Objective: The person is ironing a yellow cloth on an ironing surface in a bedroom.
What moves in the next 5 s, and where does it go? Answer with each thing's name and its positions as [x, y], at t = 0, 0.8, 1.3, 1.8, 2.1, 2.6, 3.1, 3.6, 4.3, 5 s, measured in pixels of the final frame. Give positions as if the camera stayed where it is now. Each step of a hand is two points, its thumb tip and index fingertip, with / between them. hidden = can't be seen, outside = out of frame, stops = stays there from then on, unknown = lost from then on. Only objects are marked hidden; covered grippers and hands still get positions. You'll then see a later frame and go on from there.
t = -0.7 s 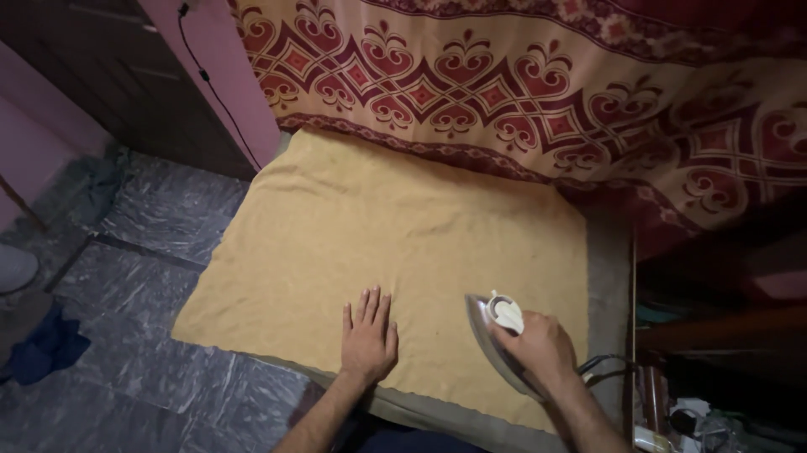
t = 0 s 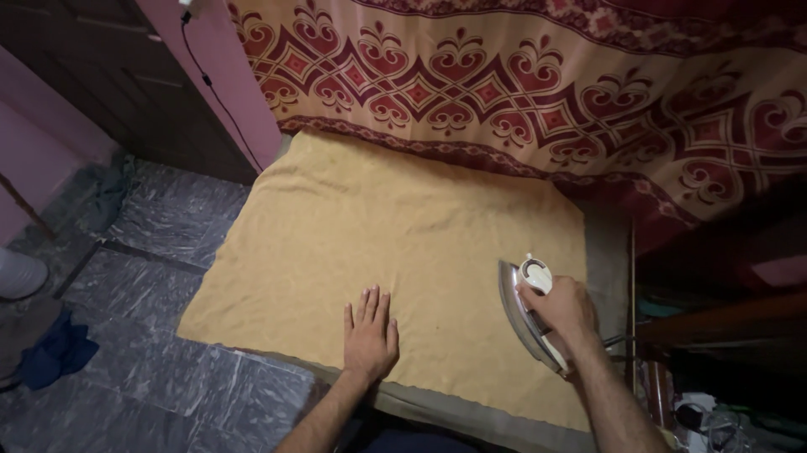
white and metal clothes iron: [537, 312] [516, 332] [522, 323] [524, 321] [534, 332] [546, 304] [562, 291] [534, 328] [545, 293] [535, 319]
left hand: [393, 323]/[384, 292] [425, 299]/[427, 294] [804, 331]/outside outside [547, 288]/[560, 257] [415, 307]/[407, 276] [417, 304]/[409, 273] [416, 306]/[408, 273] [420, 312]/[408, 275] [418, 317]/[406, 279]
right hand: [519, 287]/[545, 292] [498, 322]/[518, 315] [506, 312]/[523, 306] [507, 307]/[524, 302] [512, 310]/[527, 303] [527, 281]/[552, 281] [546, 265]/[572, 267] [520, 311]/[536, 306] [529, 269]/[556, 268] [520, 297]/[540, 293]

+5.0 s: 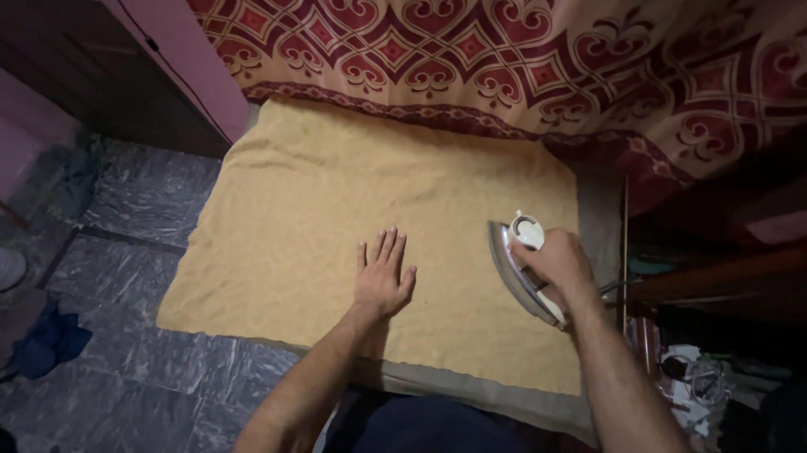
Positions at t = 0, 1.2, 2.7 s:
white and metal clothes iron: [527, 268] [560, 226] [550, 235]
right hand: [513, 246]/[533, 243] [552, 195]/[580, 190] [540, 204]/[560, 189]

